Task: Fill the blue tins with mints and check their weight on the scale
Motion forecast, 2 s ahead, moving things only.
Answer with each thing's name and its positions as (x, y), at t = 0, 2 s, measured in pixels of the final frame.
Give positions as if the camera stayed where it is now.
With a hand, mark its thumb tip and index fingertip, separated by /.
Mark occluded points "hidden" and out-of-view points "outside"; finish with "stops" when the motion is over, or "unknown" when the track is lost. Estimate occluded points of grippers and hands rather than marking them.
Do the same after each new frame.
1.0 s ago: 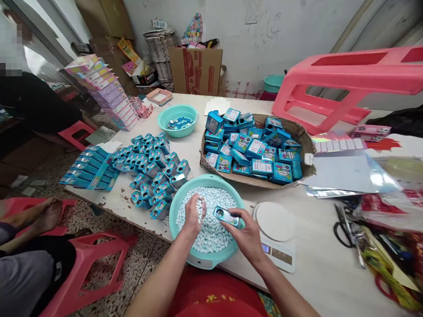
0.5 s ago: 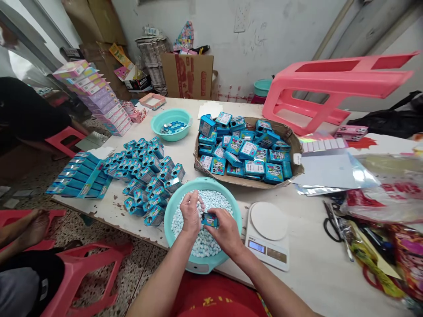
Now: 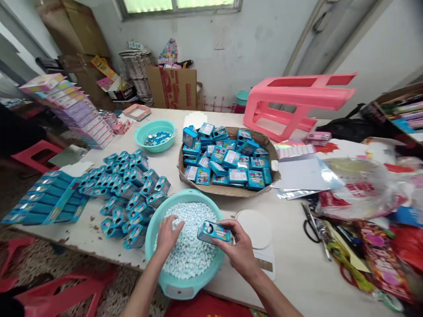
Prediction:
blue mint tin: (215, 233) (260, 231)
right hand: (214, 238)/(219, 224) (218, 223)/(221, 211)

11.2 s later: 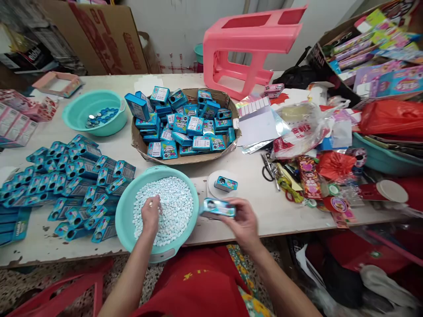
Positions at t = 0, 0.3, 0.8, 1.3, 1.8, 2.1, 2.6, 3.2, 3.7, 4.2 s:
blue mint tin: (225, 184) (225, 184) (222, 181) (174, 203) (180, 199) (214, 188) (227, 182) stops
blue mint tin: (218, 209) (264, 196) stops
blue mint tin: (182, 138) (182, 138) (182, 138) (182, 138) (182, 138) (182, 138) (169, 132) (199, 201) (178, 223) (165, 213)
left hand: (159, 196)/(157, 201) (160, 189)/(161, 195) (155, 189)/(156, 196) (131, 188)/(139, 197) (135, 183)/(142, 192) (167, 184)/(163, 179) (180, 140)/(187, 134) (178, 189)/(175, 182) (164, 202)/(162, 202) (132, 199)/(134, 201)
right hand: (221, 215)/(230, 204) (266, 196)/(277, 196) (216, 184)/(221, 176) (161, 212)/(163, 201) (175, 208)/(180, 195) (214, 191)/(219, 181) (236, 186)/(244, 176) (197, 199)/(197, 191) (173, 218)/(177, 210) (154, 220)/(156, 210)

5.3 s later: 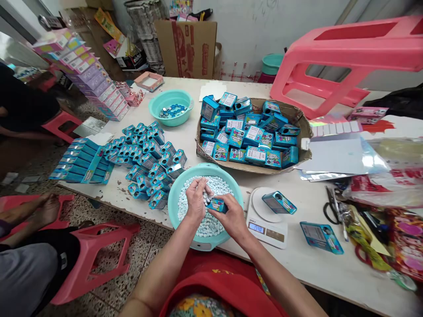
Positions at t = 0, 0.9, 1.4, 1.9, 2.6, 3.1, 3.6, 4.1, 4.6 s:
blue mint tin: (279, 203) (279, 203) (279, 203) (279, 203) (279, 203) (279, 203) (279, 203) (279, 203) (222, 152)
blue mint tin: (217, 205) (222, 203) (228, 200) (220, 206) (221, 206) (221, 205) (220, 198) (261, 224) (277, 203)
left hand: (205, 178)/(207, 182) (188, 181)/(191, 181) (213, 200)/(209, 201) (207, 183)/(207, 185) (210, 177)/(210, 182) (213, 175)/(214, 186) (211, 182)/(213, 180) (243, 188)/(244, 181) (230, 155)/(223, 144)
right hand: (211, 208)/(214, 198) (218, 206)/(223, 195) (224, 205)/(228, 195) (215, 209)/(218, 199) (217, 209)/(221, 199) (216, 207)/(219, 197) (218, 202)/(223, 193) (262, 230)/(266, 217) (278, 203)/(283, 199)

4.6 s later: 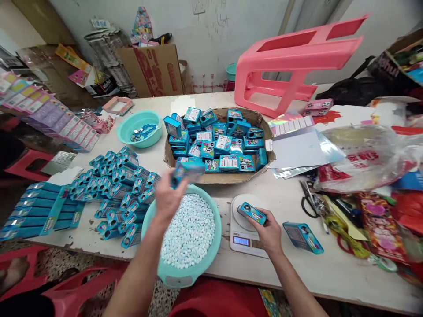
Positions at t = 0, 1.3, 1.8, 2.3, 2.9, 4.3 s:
blue mint tin: (303, 237) (303, 237) (299, 233) (248, 208) (251, 212) (211, 220)
blue mint tin: (252, 214) (246, 212) (127, 147) (141, 161) hidden hidden
left hand: (187, 179)/(178, 170) (223, 220)/(226, 204) (134, 152)/(120, 146) (145, 160)/(139, 156) (200, 225)/(198, 226) (186, 215)/(189, 207)
right hand: (250, 216)/(256, 210) (246, 219)/(248, 211) (292, 228)/(308, 238) (246, 211)/(251, 206) (286, 236)/(294, 227) (210, 228)/(213, 214)

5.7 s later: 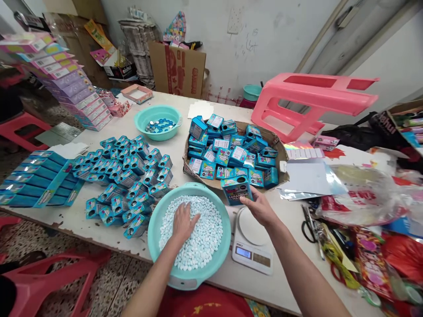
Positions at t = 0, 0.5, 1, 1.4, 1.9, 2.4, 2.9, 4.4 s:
blue mint tin: (237, 189) (193, 237) (212, 234) (209, 232) (208, 229) (208, 229) (206, 228) (202, 233)
right hand: (242, 197)/(239, 186) (192, 248)/(198, 224) (212, 242)/(211, 226) (207, 241)/(209, 229) (206, 238)/(209, 225) (208, 240)/(211, 227) (207, 237)/(208, 225) (205, 241)/(208, 229)

